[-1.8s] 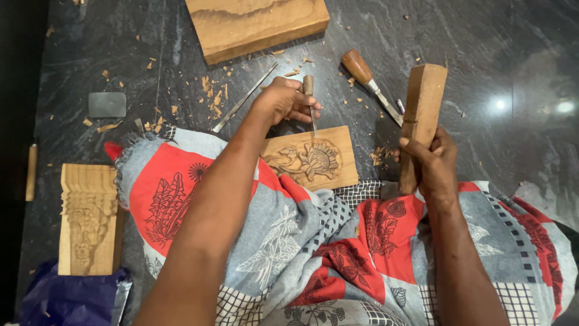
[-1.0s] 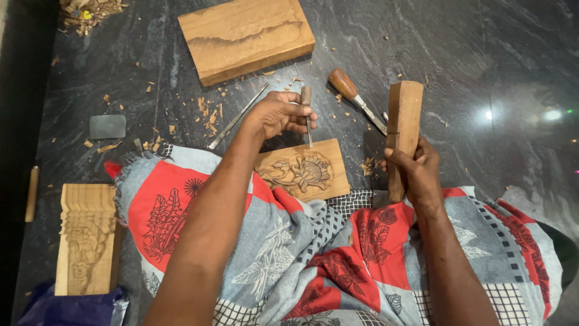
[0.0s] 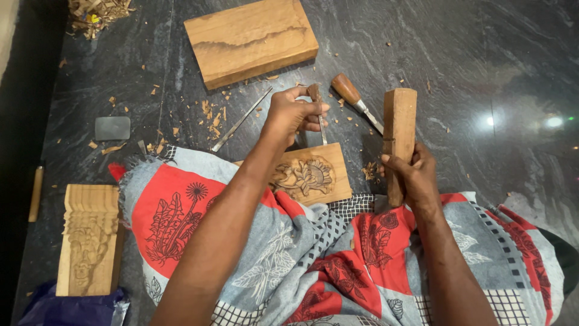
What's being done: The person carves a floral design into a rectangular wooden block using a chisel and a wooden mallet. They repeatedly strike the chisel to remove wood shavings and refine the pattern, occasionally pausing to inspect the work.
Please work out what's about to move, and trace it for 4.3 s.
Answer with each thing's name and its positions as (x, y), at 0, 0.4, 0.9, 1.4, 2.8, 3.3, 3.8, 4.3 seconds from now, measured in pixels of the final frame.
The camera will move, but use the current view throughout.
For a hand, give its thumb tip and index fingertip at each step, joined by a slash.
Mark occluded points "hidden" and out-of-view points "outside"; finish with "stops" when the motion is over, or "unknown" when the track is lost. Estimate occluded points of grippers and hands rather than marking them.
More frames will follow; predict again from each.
small chisel with dark wooden handle: (318, 111) (314, 115) (319, 118) (323, 127) (329, 130) (326, 122) (328, 126) (333, 130)
wooden mallet: (399, 143) (404, 142) (397, 143) (404, 130) (409, 124) (411, 126) (407, 119) (390, 111)
left hand: (325, 107)/(320, 93) (317, 109)/(317, 104) (314, 124)/(321, 116) (318, 132)/(329, 126) (321, 138)/(330, 133) (322, 131)/(330, 124) (321, 134)/(329, 129) (324, 137)/(332, 136)
right hand: (386, 157)/(394, 144) (390, 155)/(398, 141) (384, 159)/(392, 146) (390, 153)/(403, 136) (394, 148)/(414, 114) (395, 149)/(415, 116) (391, 145)/(416, 107) (373, 141)/(390, 106)

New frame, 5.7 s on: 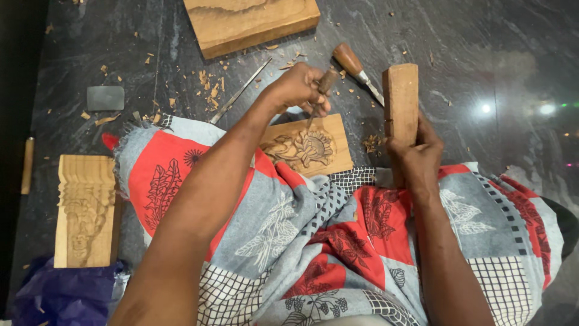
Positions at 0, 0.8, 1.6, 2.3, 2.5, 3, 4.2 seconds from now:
small chisel with dark wooden handle: (321, 92) (295, 114) (297, 114) (296, 115) (296, 116) (302, 127) (305, 120)
wooden mallet: (401, 118) (406, 112) (410, 114) (476, 109) (500, 113) (392, 104) (349, 117)
left hand: (323, 99)/(329, 93) (301, 116)/(306, 112) (311, 119)/(305, 116) (304, 117)/(307, 118) (306, 121)/(307, 122) (310, 128)/(312, 126) (311, 124)/(312, 123)
right hand: (390, 139)/(408, 107) (392, 135)/(411, 104) (394, 138)/(417, 101) (411, 147)/(515, 100) (429, 144)/(539, 121) (366, 144)/(420, 104) (359, 147)/(383, 107)

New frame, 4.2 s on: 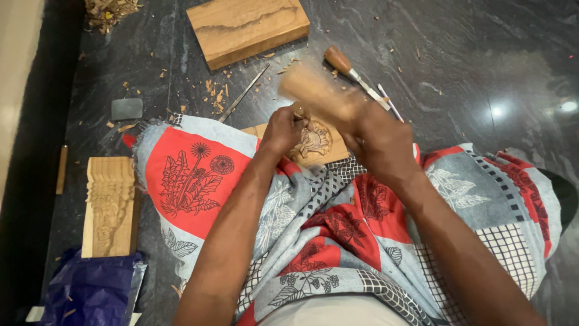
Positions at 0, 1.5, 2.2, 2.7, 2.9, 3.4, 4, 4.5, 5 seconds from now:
small chisel with dark wooden handle: (299, 118) (295, 110) (286, 97) (285, 98) (285, 99) (285, 101) (291, 103) (267, 83) (275, 85)
wooden mallet: (330, 101) (340, 93) (380, 91) (296, 44) (283, 22) (306, 21) (336, 21) (374, 124) (358, 137)
left hand: (305, 121)/(305, 120) (296, 109)/(302, 106) (293, 99)/(294, 99) (292, 103)/(293, 102) (293, 103)/(293, 101) (292, 105)/(293, 105) (296, 101)/(294, 101) (272, 87)/(275, 84) (282, 91)/(284, 87)
right hand: (343, 130)/(357, 87) (339, 130)/(364, 87) (365, 125)/(393, 91) (324, 67)/(303, 25) (304, 46)/(295, 21) unknown

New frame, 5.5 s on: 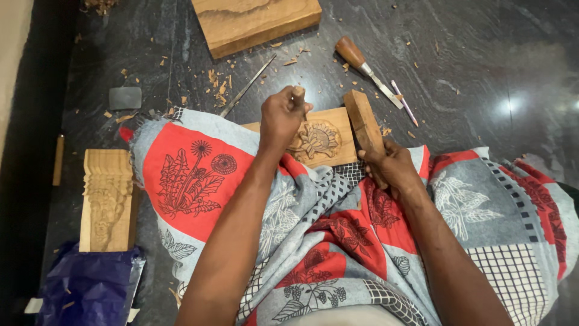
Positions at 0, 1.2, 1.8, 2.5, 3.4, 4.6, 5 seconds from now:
small chisel with dark wooden handle: (299, 104) (315, 117) (304, 107) (313, 117) (309, 106) (290, 96) (295, 91)
wooden mallet: (367, 134) (407, 110) (397, 102) (355, 124) (396, 105) (402, 106) (403, 107)
left hand: (307, 102)/(302, 103) (313, 115)/(317, 107) (308, 102)/(308, 102) (314, 119)/(320, 115) (315, 98)/(313, 99) (296, 97)/(296, 86) (301, 94)/(299, 84)
right hand: (361, 153)/(363, 148) (370, 147)/(409, 128) (378, 141)/(418, 123) (363, 152)/(390, 138) (378, 143)/(417, 128) (381, 145)/(414, 135) (383, 147)/(414, 137)

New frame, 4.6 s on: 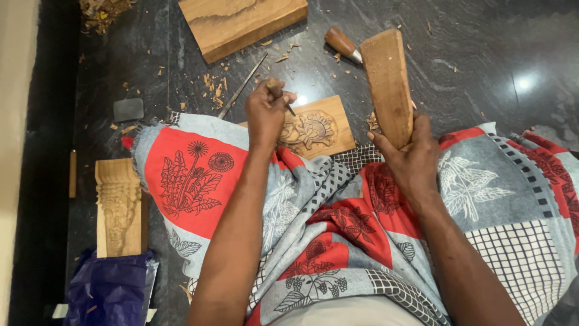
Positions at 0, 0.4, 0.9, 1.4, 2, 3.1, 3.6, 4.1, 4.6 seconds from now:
small chisel with dark wooden handle: (280, 96) (285, 91) (302, 90) (306, 91) (308, 94) (310, 92) (296, 83) (303, 91) (305, 91)
wooden mallet: (389, 93) (391, 95) (392, 94) (392, 94) (363, 64) (439, 55) (401, 58) (414, 57) (439, 49)
left hand: (286, 97)/(285, 86) (290, 93)/(288, 84) (308, 96)/(304, 79) (310, 97)/(306, 83) (311, 98)/(306, 88) (316, 100)/(310, 83) (306, 90)/(300, 78) (308, 96)/(302, 82) (311, 98)/(305, 85)
right hand: (372, 135)/(405, 122) (374, 137)/(406, 124) (375, 136)/(406, 126) (375, 136)/(406, 124) (362, 111)/(385, 89) (401, 84)/(438, 73) (383, 104)/(410, 86) (392, 100)/(422, 83) (400, 84)/(436, 75)

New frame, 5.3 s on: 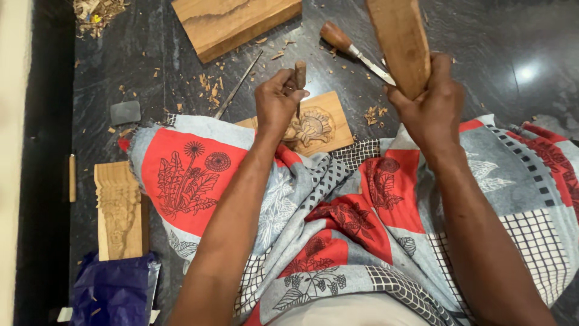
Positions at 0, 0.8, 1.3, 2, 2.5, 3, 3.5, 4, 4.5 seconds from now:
small chisel with dark wooden handle: (299, 87) (294, 90) (306, 91) (303, 89) (266, 77) (288, 81) (298, 79) (302, 74) (297, 81)
wooden mallet: (401, 43) (386, 48) (416, 40) (395, 42) (393, 91) (369, 116) (366, 116) (364, 115) (361, 103)
left hand: (306, 93)/(296, 81) (303, 93)/(294, 79) (312, 99)/(305, 84) (308, 97)/(300, 86) (271, 76)/(266, 71) (294, 95)/(295, 89) (302, 95)/(304, 91) (306, 87)/(308, 86) (304, 94)/(303, 91)
right hand: (387, 88)/(422, 66) (378, 95)/(411, 72) (390, 80)/(427, 59) (378, 87)/(417, 64) (376, 121)/(387, 115) (357, 135)/(364, 136) (355, 135)/(362, 136) (353, 133)/(360, 134) (352, 124)/(361, 124)

